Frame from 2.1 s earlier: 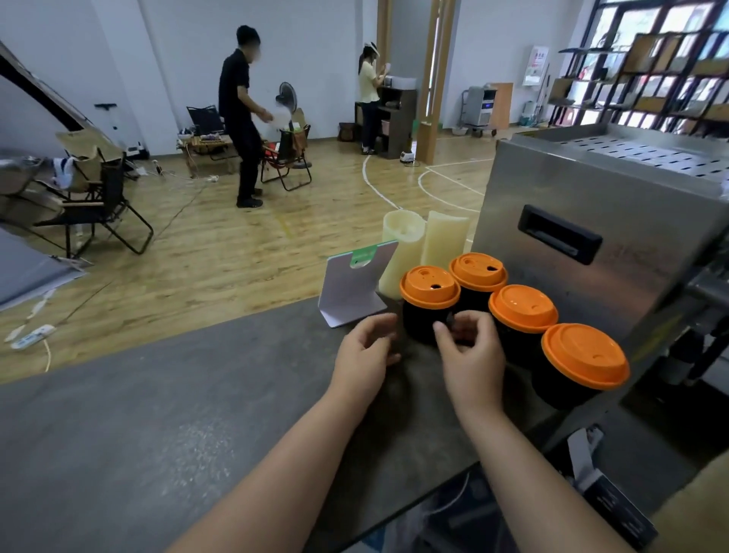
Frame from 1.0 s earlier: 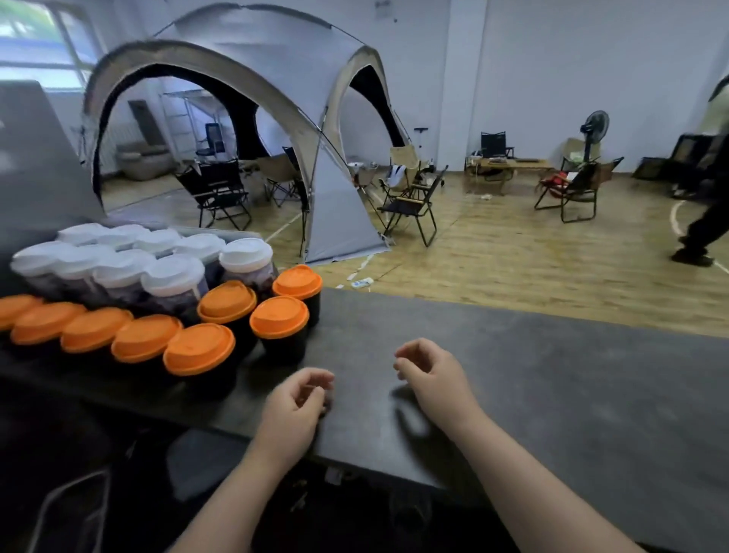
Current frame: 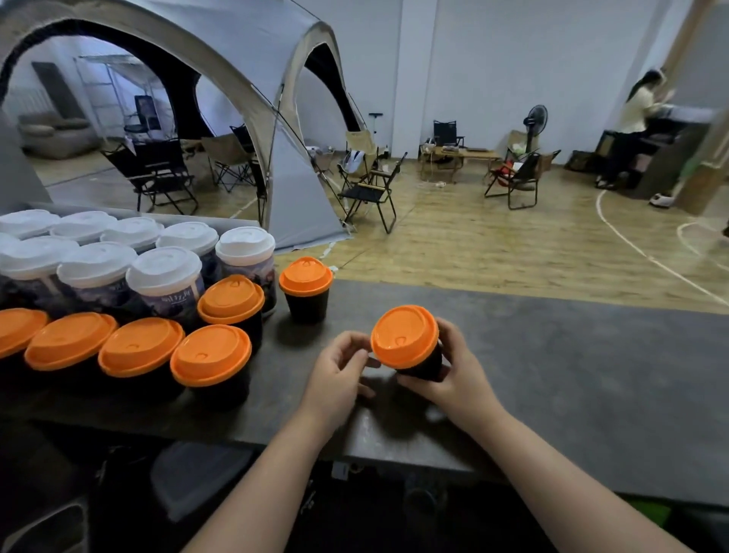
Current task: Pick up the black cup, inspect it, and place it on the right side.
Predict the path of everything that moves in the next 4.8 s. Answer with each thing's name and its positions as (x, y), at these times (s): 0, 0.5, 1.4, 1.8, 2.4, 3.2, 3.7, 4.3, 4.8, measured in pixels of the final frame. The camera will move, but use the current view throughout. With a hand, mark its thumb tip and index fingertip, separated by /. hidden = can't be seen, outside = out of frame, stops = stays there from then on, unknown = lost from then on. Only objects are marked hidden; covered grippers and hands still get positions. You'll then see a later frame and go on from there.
black paper cup with orange lid: (409, 343) (388, 357) (383, 357) (384, 359) (385, 357) (382, 342) (390, 350) (540, 363) outside
left hand: (364, 349)/(373, 345) (387, 359)/(375, 328) (379, 352)/(374, 328) (382, 357)/(371, 329) (376, 346)/(370, 319) (365, 355)/(354, 314) (367, 367)/(361, 328) (524, 386)/(509, 343) outside
right hand: (396, 377)/(420, 322) (388, 392)/(400, 351) (394, 389)/(403, 338) (389, 392)/(400, 337) (390, 391)/(402, 339) (416, 361)/(420, 326) (405, 380)/(412, 327) (542, 396)/(555, 337) outside

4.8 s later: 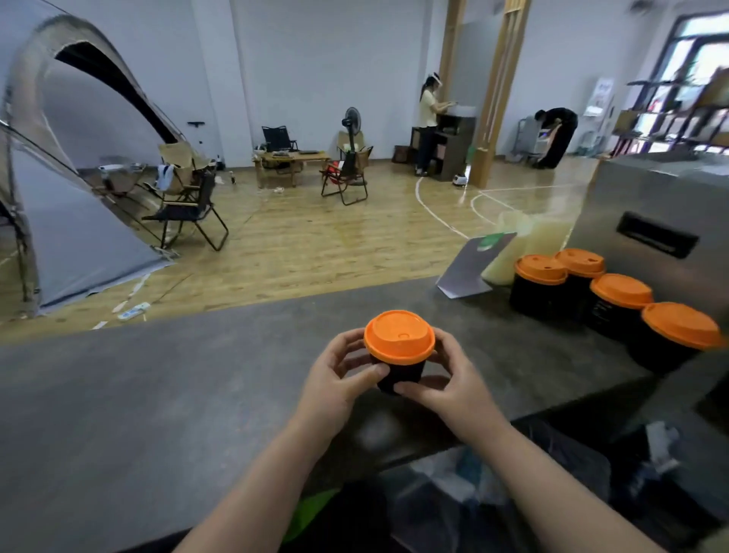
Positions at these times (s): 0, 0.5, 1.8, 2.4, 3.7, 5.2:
black paper cup with orange lid: (400, 349) (565, 319) (572, 311) stops
left hand: (383, 371)/(373, 334) (559, 331)/(543, 304) (485, 344)/(494, 336) (50, 440)/(64, 426) outside outside
right hand: (394, 385)/(416, 330) (551, 342)/(579, 304) (529, 349)/(544, 354) (214, 388)/(212, 390) outside outside

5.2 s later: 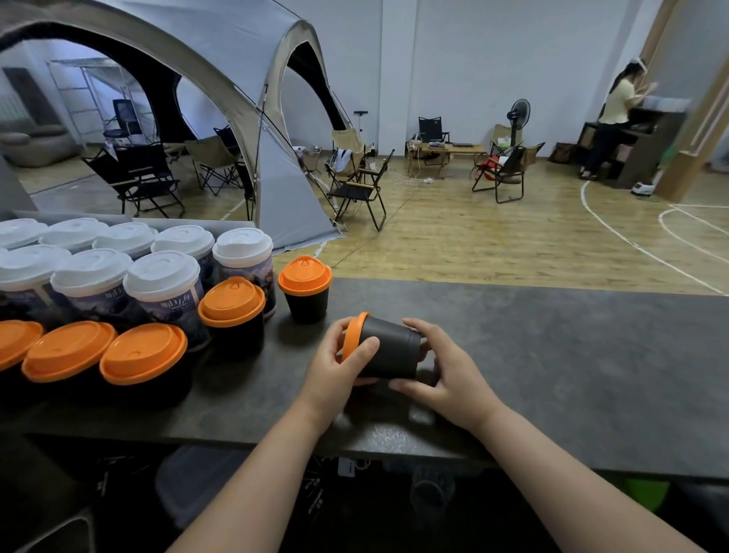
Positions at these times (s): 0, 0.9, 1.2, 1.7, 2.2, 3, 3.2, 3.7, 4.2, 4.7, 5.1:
black paper cup with orange lid: (382, 347) (397, 340) (401, 331) (386, 331) (395, 335) outside outside outside outside outside outside
left hand: (380, 340)/(370, 321) (375, 340)/(375, 314) (375, 340)/(372, 314) (375, 356)/(355, 306) (383, 368)/(374, 320) (711, 392)/(697, 344) outside outside outside outside outside
right hand: (392, 382)/(402, 323) (403, 364)/(419, 315) (413, 352)/(428, 306) (410, 358)/(414, 329) (404, 370)/(408, 326) outside outside outside outside outside outside

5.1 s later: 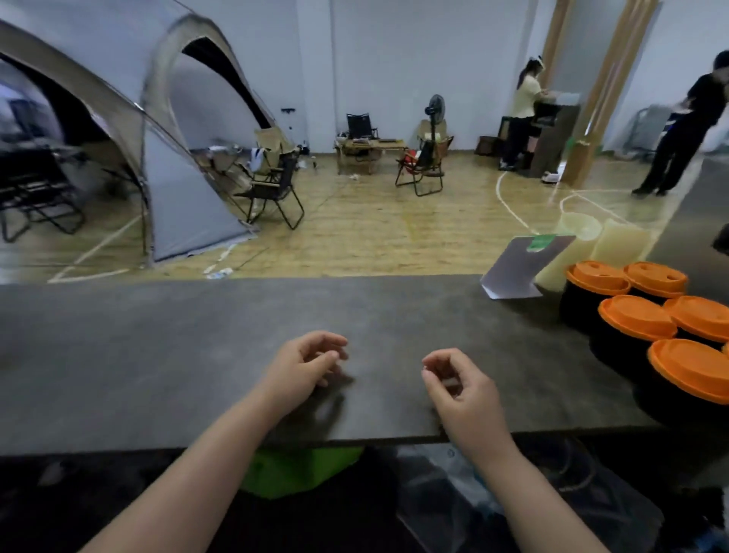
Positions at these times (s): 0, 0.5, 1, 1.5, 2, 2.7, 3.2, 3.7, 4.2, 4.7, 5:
left hand: (332, 357)/(346, 347) (3, 345)/(17, 334) outside outside outside outside outside outside outside outside outside
right hand: (424, 374)/(424, 372) (120, 335)/(116, 334) outside outside outside outside outside outside (2, 334)/outside outside/(6, 316) outside/(8, 309)

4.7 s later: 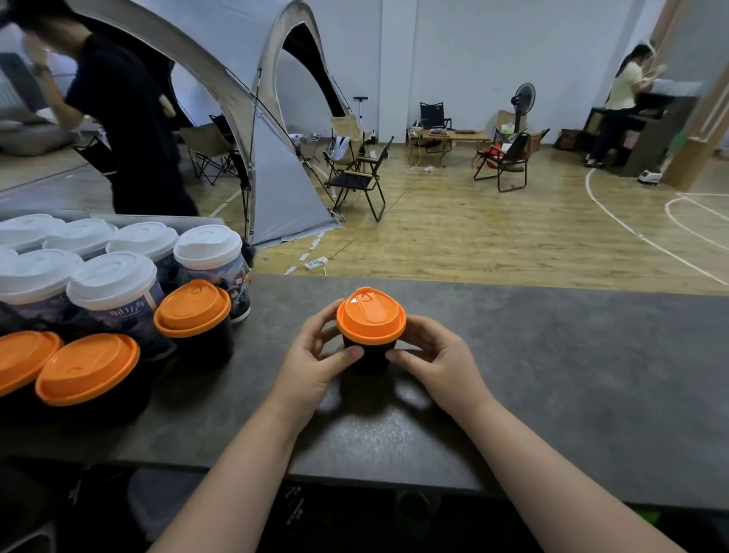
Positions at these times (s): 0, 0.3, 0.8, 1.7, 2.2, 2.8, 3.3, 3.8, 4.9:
small black cup with orange lid: (371, 327) (384, 327) (643, 335) outside outside outside stops
glossy black cup with orange lid: (195, 323) (195, 323) (195, 323) (195, 323) (195, 323) (195, 323) (195, 323) (195, 323) (320, 340)
left hand: (361, 356)/(344, 305) (368, 354)/(355, 312) (612, 361)/(604, 316) outside outside outside (548, 353)/(564, 350) (235, 401)/(227, 374) (311, 331)/(307, 312)
right hand: (391, 355)/(394, 322) (393, 354)/(404, 315) (649, 370)/(660, 329) outside outside outside (626, 337)/(632, 340) (339, 361)/(333, 352) (330, 373)/(335, 327)

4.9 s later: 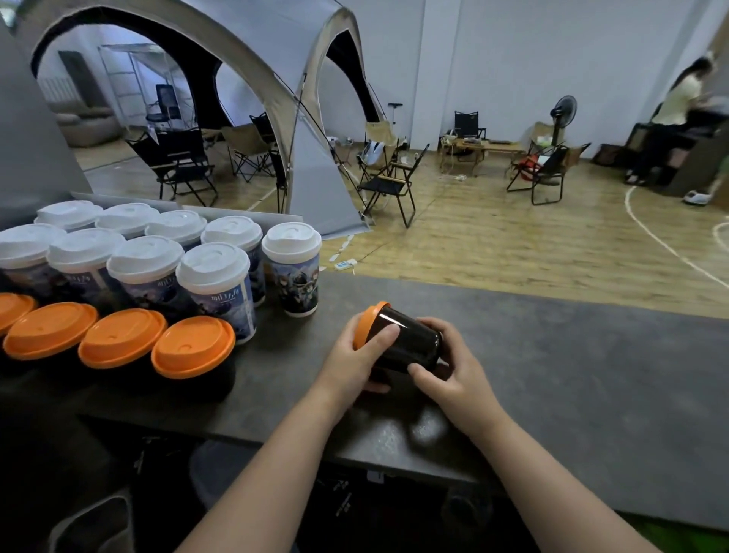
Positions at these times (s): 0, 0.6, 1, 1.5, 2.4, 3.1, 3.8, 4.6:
glossy black cup with orange lid: (398, 339) (396, 343) (397, 336) (396, 338) (400, 324) (455, 324) outside outside
left hand: (399, 329)/(390, 311) (388, 334)/(386, 314) (386, 333)/(388, 320) (379, 329)/(382, 320) (387, 348)/(369, 306) (434, 347)/(425, 319) outside outside
right hand: (411, 371)/(415, 327) (396, 369)/(412, 328) (402, 367)/(418, 323) (400, 370)/(422, 316) (415, 358)/(426, 324) (462, 355)/(476, 306) outside outside

